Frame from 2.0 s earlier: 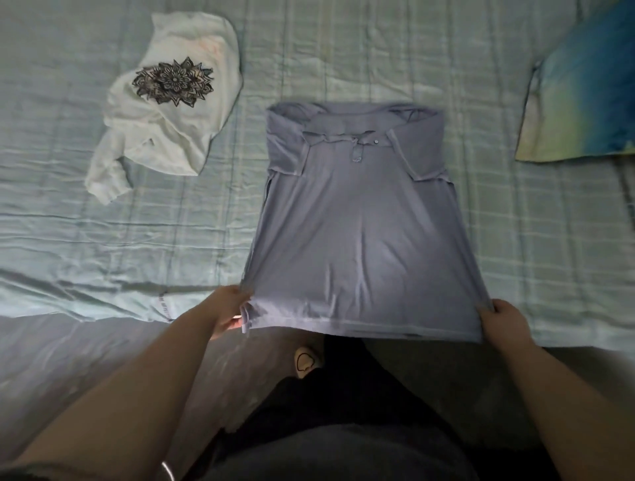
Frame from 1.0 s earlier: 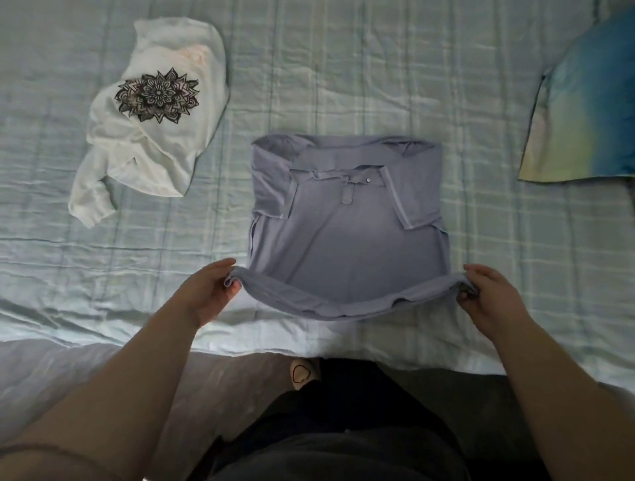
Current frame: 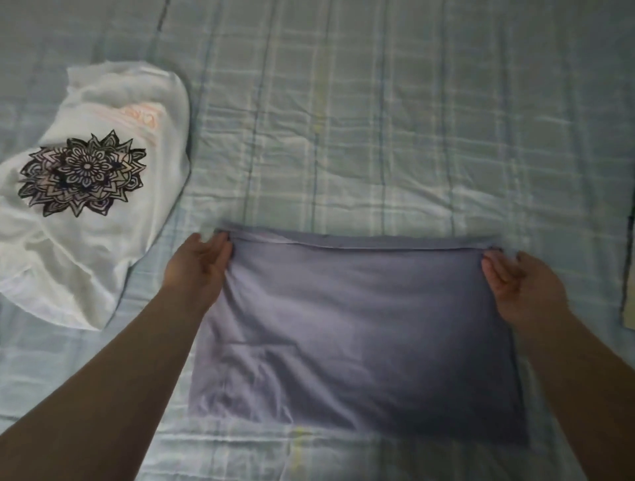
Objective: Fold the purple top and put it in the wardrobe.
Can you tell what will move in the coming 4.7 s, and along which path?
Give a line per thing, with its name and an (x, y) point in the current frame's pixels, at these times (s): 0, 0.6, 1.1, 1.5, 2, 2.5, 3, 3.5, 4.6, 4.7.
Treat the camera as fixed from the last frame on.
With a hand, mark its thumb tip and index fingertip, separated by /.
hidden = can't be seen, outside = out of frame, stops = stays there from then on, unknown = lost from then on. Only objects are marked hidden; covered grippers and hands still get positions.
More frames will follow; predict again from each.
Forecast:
purple top: (359, 335) (344, 319) (344, 319) (344, 319) (344, 319) (329, 286) (359, 339) (432, 320) (442, 332) (443, 336)
left hand: (210, 251)/(222, 249) (324, 279)/(323, 246) (291, 320)/(291, 283) (261, 348)/(259, 311) (181, 371)/(177, 368) (197, 390)/(199, 391) (288, 414)/(273, 392) (505, 425)/(509, 407) (374, 409)/(357, 396) (379, 405)/(365, 409)
right hand: (516, 257)/(509, 251) (377, 276)/(378, 247) (341, 322)/(346, 284) (316, 353)/(318, 314) (212, 270)/(212, 257) (221, 257)/(218, 238) (309, 222)/(309, 210) (520, 252)/(513, 238) (513, 403)/(519, 422) (518, 406)/(521, 424)

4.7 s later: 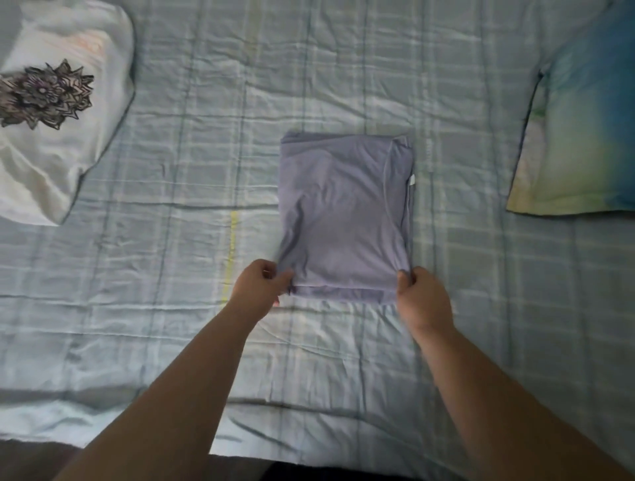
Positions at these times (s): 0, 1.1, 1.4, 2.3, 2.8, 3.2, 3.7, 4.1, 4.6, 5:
purple top: (345, 216) (342, 260) (340, 313) (341, 257) (343, 259) (343, 258) (335, 261) (41, 322) hidden hidden
left hand: (289, 274)/(278, 279) (267, 322)/(265, 326) (260, 397)/(261, 391) (285, 227)/(269, 208) (314, 266)/(307, 234) (280, 254)/(264, 231) (274, 256)/(272, 263) outside unknown
right hand: (404, 269)/(408, 285) (408, 327)/(417, 338) (394, 403)/(398, 408) (415, 229)/(411, 224) (369, 267)/(378, 237) (401, 265)/(408, 261) (382, 256)/(388, 262) (132, 280)/(114, 262) unknown

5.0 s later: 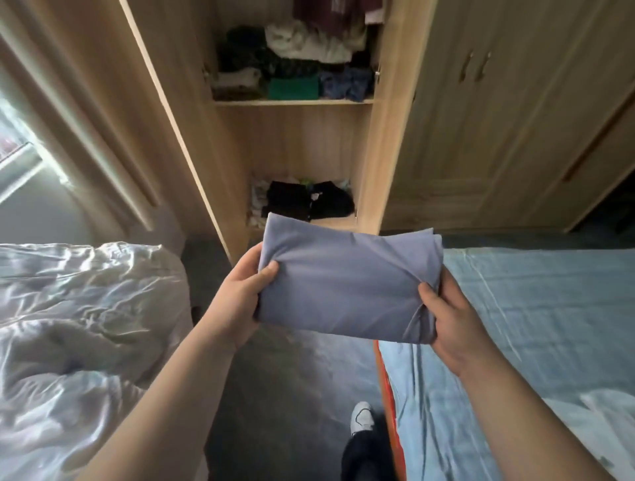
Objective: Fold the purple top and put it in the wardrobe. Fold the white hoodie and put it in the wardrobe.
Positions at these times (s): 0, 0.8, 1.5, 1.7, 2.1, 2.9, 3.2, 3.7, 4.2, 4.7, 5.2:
purple top: (349, 281) (305, 110) (287, 74) (288, 71) (293, 82) (294, 85) (294, 85) (294, 85) hidden hidden hidden
left hand: (280, 260)/(285, 242) (265, 108)/(264, 100) (261, 67)/(261, 65) (265, 65)/(265, 65) (268, 79)/(263, 77) (286, 80)/(283, 76) (280, 76)/(277, 73) (312, 103)/(314, 96) (434, 182)/(445, 170) (571, 313)/(588, 300) (621, 378)/(633, 372)
right hand: (418, 282)/(417, 255) (339, 102)/(338, 86) (311, 71)/(312, 63) (310, 67)/(309, 59) (315, 74)/(321, 71) (300, 79)/(305, 75) (304, 76)/(309, 70) (339, 112)/(350, 105) (461, 209)/(488, 203) (596, 361)/outside outside

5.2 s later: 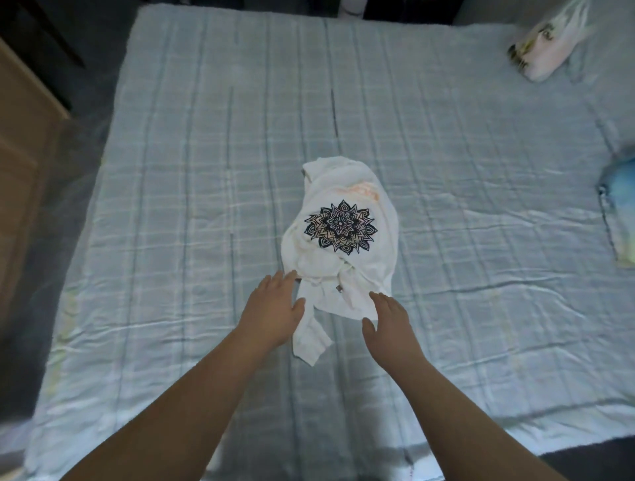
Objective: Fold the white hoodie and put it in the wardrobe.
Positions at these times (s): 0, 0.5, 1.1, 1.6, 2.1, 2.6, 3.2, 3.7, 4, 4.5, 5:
white sweatshirt with mandala print: (342, 238) (342, 238) (339, 238) (335, 265) (371, 275) (516, 293) outside outside outside outside hidden
left hand: (300, 297)/(290, 269) (303, 266)/(297, 239) (293, 256)/(297, 256) (262, 275)/(273, 262) (305, 260)/(295, 209) (482, 262)/(470, 271) outside unknown
right hand: (366, 321)/(373, 295) (343, 273)/(351, 245) (363, 275)/(356, 268) (403, 276)/(396, 262) (494, 221)/(463, 202) outside outside unknown

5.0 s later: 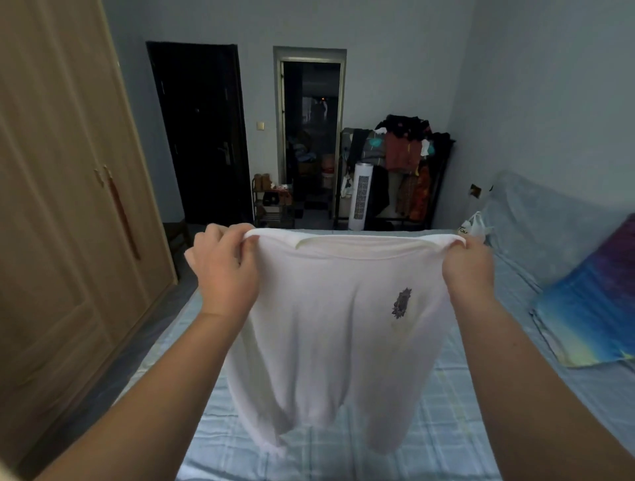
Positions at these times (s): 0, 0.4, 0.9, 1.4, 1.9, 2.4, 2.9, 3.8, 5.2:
white sweatshirt with mandala print: (342, 327) (352, 318) (360, 355) (337, 381) (345, 394) (345, 394) (345, 394) (343, 395) (334, 388)
left hand: (247, 236)/(255, 230) (253, 211)/(254, 206) (298, 265)/(291, 271) (302, 314)/(295, 318) (309, 323)/(306, 314) (317, 389)/(315, 376) (305, 444)/(292, 450) (282, 466)/(273, 461) (483, 371)/(488, 374)
right hand: (459, 244)/(450, 245) (474, 236)/(467, 243) (399, 263)/(403, 265) (364, 313)/(369, 315) (364, 318)/(367, 315) (372, 396)/(371, 384) (404, 466)/(391, 432) outside/(400, 457) (523, 393)/(511, 384)

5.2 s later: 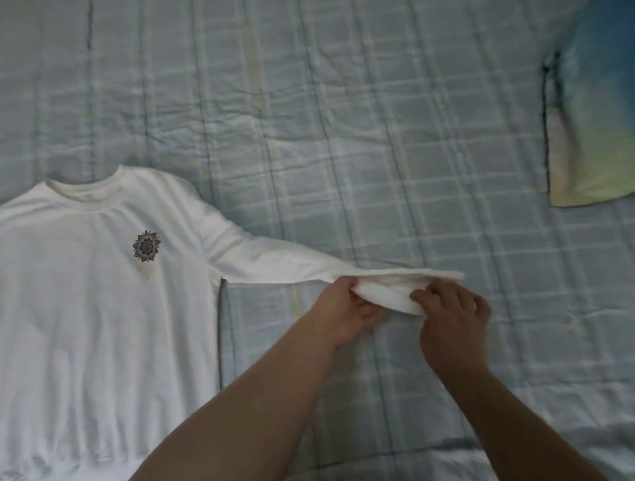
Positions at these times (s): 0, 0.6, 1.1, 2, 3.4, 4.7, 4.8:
white sweatshirt with mandala print: (104, 322) (106, 311) (123, 305) (138, 294) (195, 313) (140, 300) (122, 308)
left hand: (365, 280)/(378, 280) (358, 281)/(359, 261) (370, 305)/(376, 278) (389, 280)/(387, 247) outside outside outside
right hand: (434, 323)/(418, 296) (440, 287)/(432, 271) (466, 315)/(462, 294) (476, 277)/(480, 287) (85, 272)/(92, 242) outside outside

